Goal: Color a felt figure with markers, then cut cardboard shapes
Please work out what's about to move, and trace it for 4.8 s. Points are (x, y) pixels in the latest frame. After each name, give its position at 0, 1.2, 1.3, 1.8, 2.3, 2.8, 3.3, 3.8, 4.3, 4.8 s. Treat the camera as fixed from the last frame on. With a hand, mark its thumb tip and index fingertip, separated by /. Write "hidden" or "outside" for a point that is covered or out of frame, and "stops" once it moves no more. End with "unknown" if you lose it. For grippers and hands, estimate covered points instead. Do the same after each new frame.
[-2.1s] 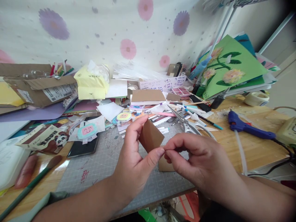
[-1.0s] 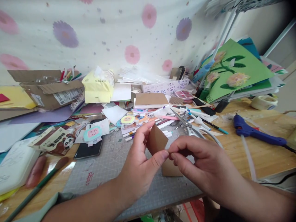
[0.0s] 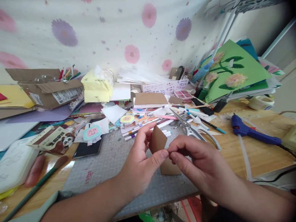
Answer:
brown cardboard piece: (158, 140) (163, 144) (162, 143) (163, 143) (159, 142) (166, 144) (175, 160) (171, 149) (170, 148) (169, 146)
brown cardboard piece: (169, 168) (169, 168) (169, 168) (169, 168) (169, 168) (169, 168) (169, 168) (168, 147) hidden hidden
left hand: (167, 149)/(158, 125) (171, 153)/(165, 131) (172, 153)/(165, 131) (171, 152)/(165, 131) (168, 152)/(159, 126) (172, 158)/(165, 127) (169, 185)/(164, 152) (164, 168)/(169, 139) (162, 150)/(162, 156) (160, 146)/(161, 152)
right hand: (173, 153)/(170, 159) (171, 156)/(174, 163) (172, 156)/(175, 165) (170, 157)/(175, 164) (173, 154)/(176, 160) (174, 141)/(178, 137) (179, 151)/(176, 151) (178, 147)/(171, 148) (181, 145)/(168, 141) (179, 146)/(169, 142)

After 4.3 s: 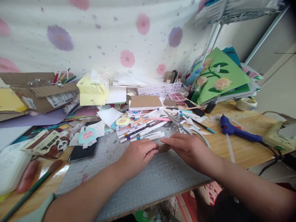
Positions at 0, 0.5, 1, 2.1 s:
brown cardboard piece: (163, 147) (162, 146) (162, 147) (154, 148)
left hand: (156, 150)/(156, 156) (154, 146)/(155, 152) (152, 151)/(154, 156) (165, 151)/(164, 162)
right hand: (173, 145)/(161, 141) (172, 145)/(162, 142) (172, 146)/(163, 146) (163, 148)/(168, 153)

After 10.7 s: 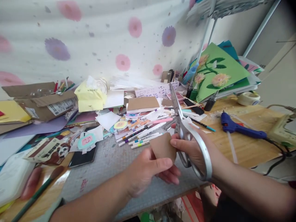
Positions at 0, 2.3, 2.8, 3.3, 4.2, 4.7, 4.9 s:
brown cardboard piece: (163, 148) (140, 151) (137, 150) (133, 148) (161, 168) (163, 173) (170, 163)
large silver scissors: (182, 126) (169, 176) (165, 176) (164, 177) (178, 134) (179, 134) (187, 130)
left hand: (174, 161)/(175, 155) (150, 148)/(157, 161) (146, 147)/(152, 164) (145, 147)/(150, 162) (176, 177)/(172, 184) (166, 165)/(178, 190) (160, 152)/(167, 173)
right hand: (171, 142)/(174, 132) (179, 203)/(157, 173) (172, 210)/(155, 173) (169, 211)/(152, 173) (167, 154)/(165, 140) (167, 151)/(165, 138) (173, 145)/(172, 135)

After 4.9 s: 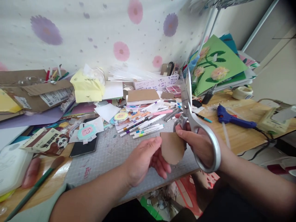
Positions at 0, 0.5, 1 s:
brown cardboard piece: (173, 147) (174, 146) (165, 149)
large silver scissors: (189, 117) (190, 116) (183, 120)
left hand: (164, 137)/(170, 156) (168, 144)/(166, 158) (173, 149)/(172, 150)
right hand: (176, 131)/(174, 123) (178, 130)/(176, 118) (172, 135)/(172, 130)

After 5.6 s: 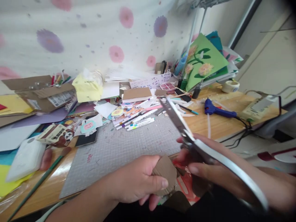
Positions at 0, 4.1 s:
brown cardboard piece: (165, 174) (165, 166)
left hand: (171, 184)/(167, 184) (171, 177)/(166, 184)

